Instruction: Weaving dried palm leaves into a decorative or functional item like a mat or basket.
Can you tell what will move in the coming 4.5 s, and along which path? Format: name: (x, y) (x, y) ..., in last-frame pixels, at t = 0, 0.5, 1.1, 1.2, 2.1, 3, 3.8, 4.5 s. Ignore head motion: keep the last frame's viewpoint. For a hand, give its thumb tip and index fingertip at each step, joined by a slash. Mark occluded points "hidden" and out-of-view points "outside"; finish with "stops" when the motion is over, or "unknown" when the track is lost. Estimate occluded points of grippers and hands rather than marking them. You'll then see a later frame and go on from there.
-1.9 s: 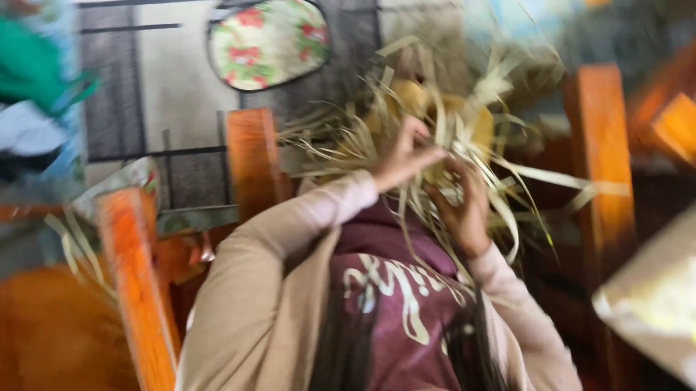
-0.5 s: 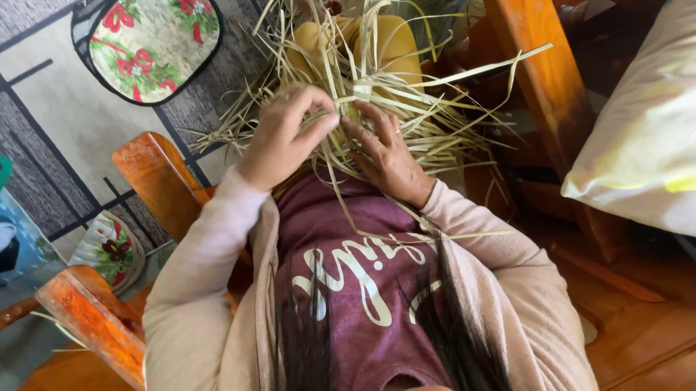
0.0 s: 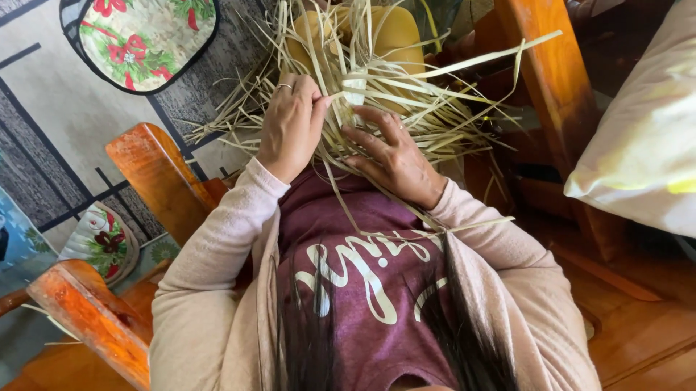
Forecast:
partly woven dried palm leaf piece: (348, 103) (342, 111) (339, 118) (340, 119) (353, 113) (355, 117) (356, 112) (352, 120)
left hand: (325, 99)/(316, 104) (327, 113)/(330, 120) (332, 118)/(333, 118) (332, 114)/(336, 112) (345, 112)/(346, 113) (356, 120)/(348, 128) (347, 110)/(344, 119) (349, 114)/(353, 121)
right hand: (346, 161)/(344, 126) (360, 138)/(354, 111) (319, 103)/(335, 98) (322, 102)/(342, 94) (362, 140)/(364, 136) (340, 90)/(342, 87) (357, 130)/(364, 119) (368, 129)/(357, 131)

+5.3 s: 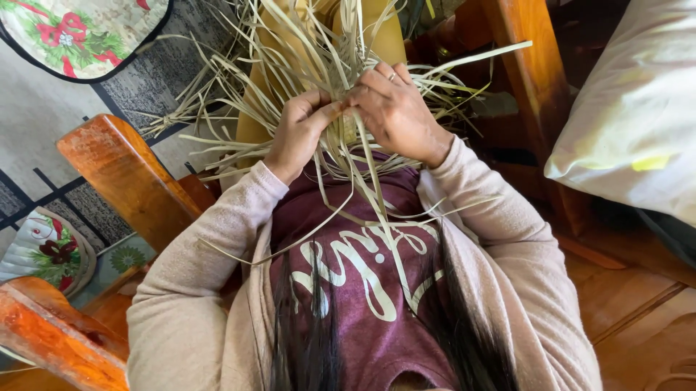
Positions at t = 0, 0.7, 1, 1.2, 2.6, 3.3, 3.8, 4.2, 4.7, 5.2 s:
partly woven dried palm leaf piece: (344, 114) (342, 100) (350, 94) (350, 82) (349, 91) (346, 95) (347, 107) (351, 105) (342, 97) (355, 96)
left hand: (343, 107)/(342, 115) (339, 98)/(336, 103) (345, 98)/(337, 100) (346, 98)/(337, 96) (341, 85)/(334, 82) (334, 102)/(340, 107) (341, 101)/(342, 107) (349, 115)/(346, 117) (333, 94)/(335, 103) (354, 103)/(344, 98)
right hand: (348, 102)/(349, 103) (352, 98)/(359, 83) (352, 125)/(355, 126) (323, 149)/(321, 154) (357, 125)/(355, 101) (349, 108)/(343, 108) (357, 100)/(353, 104) (354, 74)/(339, 79) (345, 111)/(349, 104) (364, 25)/(366, 6)

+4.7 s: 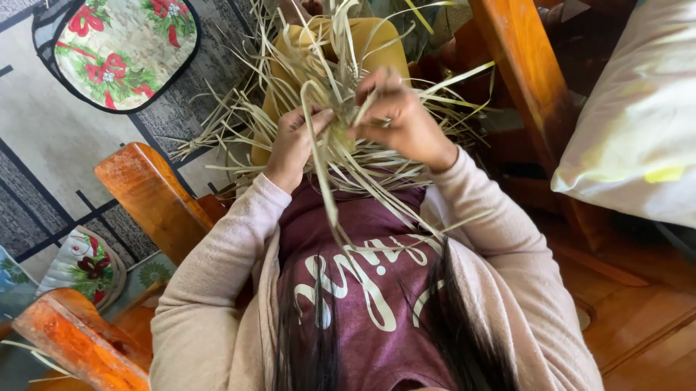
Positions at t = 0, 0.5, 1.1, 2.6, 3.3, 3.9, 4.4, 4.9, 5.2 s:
left hand: (336, 117)/(338, 125) (356, 125)/(346, 120) (350, 118)/(326, 114) (333, 114)/(327, 118) (335, 128)/(339, 136) (331, 128)/(335, 133) (333, 127)/(336, 135) (329, 121)/(329, 128) (333, 121)/(330, 128)
right hand: (346, 132)/(349, 126) (358, 56)/(358, 41) (368, 63)/(361, 32) (379, 125)/(369, 110) (335, 136)/(335, 122) (338, 124)/(334, 104) (345, 138)/(337, 129) (344, 120)/(353, 107) (341, 118)/(353, 118)

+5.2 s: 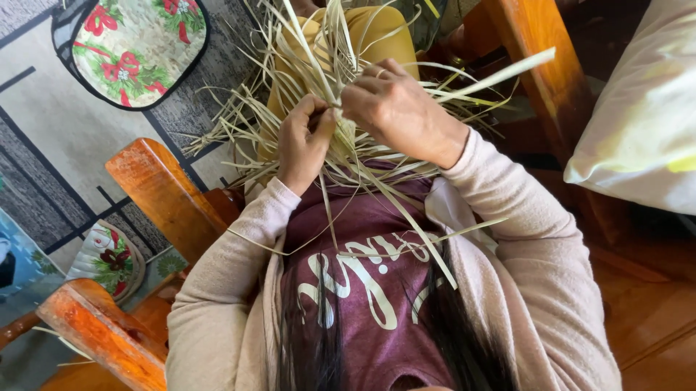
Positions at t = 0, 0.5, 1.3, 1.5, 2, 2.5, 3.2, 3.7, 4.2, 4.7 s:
partly woven dried palm leaf piece: (344, 122) (342, 113) (343, 113) (347, 112) (339, 118) (344, 117) (336, 111) (322, 113) (370, 51) (373, 35)
left hand: (335, 114)/(332, 122) (335, 112)/(335, 120) (344, 108)/(340, 131) (343, 111)/(341, 133) (314, 92)/(320, 113) (336, 105)/(338, 116) (167, 108)/(210, 148) (314, 83)/(297, 73) unknown
right hand: (342, 111)/(353, 111) (335, 82)/(335, 75) (321, 56)/(319, 47) (327, 41)/(324, 31) (366, 129)/(358, 121) (350, 101)/(368, 49) (336, 151)/(359, 75) (325, 160)/(354, 67) (383, 118)/(363, 111) (380, 149)/(355, 137)

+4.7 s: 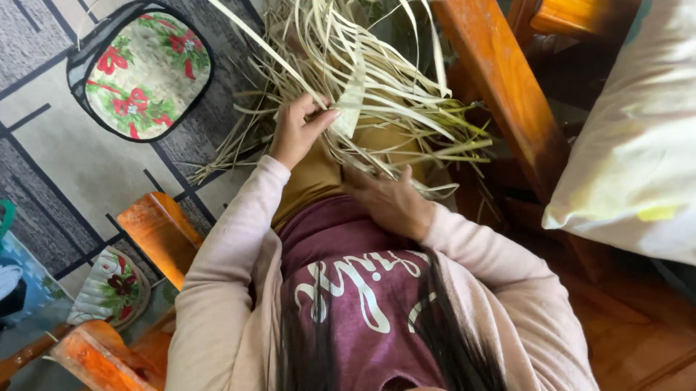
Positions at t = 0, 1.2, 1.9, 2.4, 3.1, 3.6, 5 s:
partly woven dried palm leaf piece: (359, 98) (344, 110) (330, 109) (330, 106) (338, 103) stops
left hand: (340, 114)/(331, 106) (319, 123)/(312, 123) (322, 53)/(303, 27) (293, 119)/(299, 123) (327, 131)/(330, 134) (355, 120)/(352, 130) (335, 121)/(350, 128)
right hand: (368, 198)/(345, 187) (378, 166)/(387, 110) (349, 150)/(354, 163) (351, 159)/(355, 166) (350, 134)/(345, 148) (352, 161)/(361, 161) (373, 90)/(375, 98)

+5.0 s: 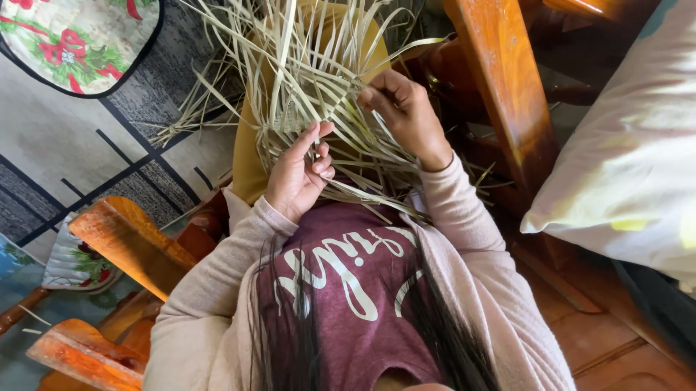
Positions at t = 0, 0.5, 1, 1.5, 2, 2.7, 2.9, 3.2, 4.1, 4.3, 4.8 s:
partly woven dried palm leaf piece: (318, 103) (309, 110) (306, 110) (296, 118) (300, 121) (312, 113) (309, 113) (306, 126) (313, 110) (311, 112) (305, 129)
left hand: (315, 123)/(332, 126) (316, 126)/(333, 128) (318, 128)/(334, 131) (316, 129)/(330, 138) (325, 148)/(319, 146) (348, 143)/(356, 127) (348, 134)/(341, 131) (210, 119)/(233, 128) (323, 139)/(324, 133) (323, 133)/(317, 139) (279, 138)/(275, 129)
right hand: (359, 93)/(362, 102) (347, 114)/(363, 123) (331, 129)/(344, 110) (328, 130)/(319, 125) (340, 128)/(316, 115) (343, 136)/(346, 129) (343, 141)/(332, 128) (339, 143)/(345, 136) (327, 126)/(338, 122) (322, 120)/(346, 122) (322, 127)/(346, 131)

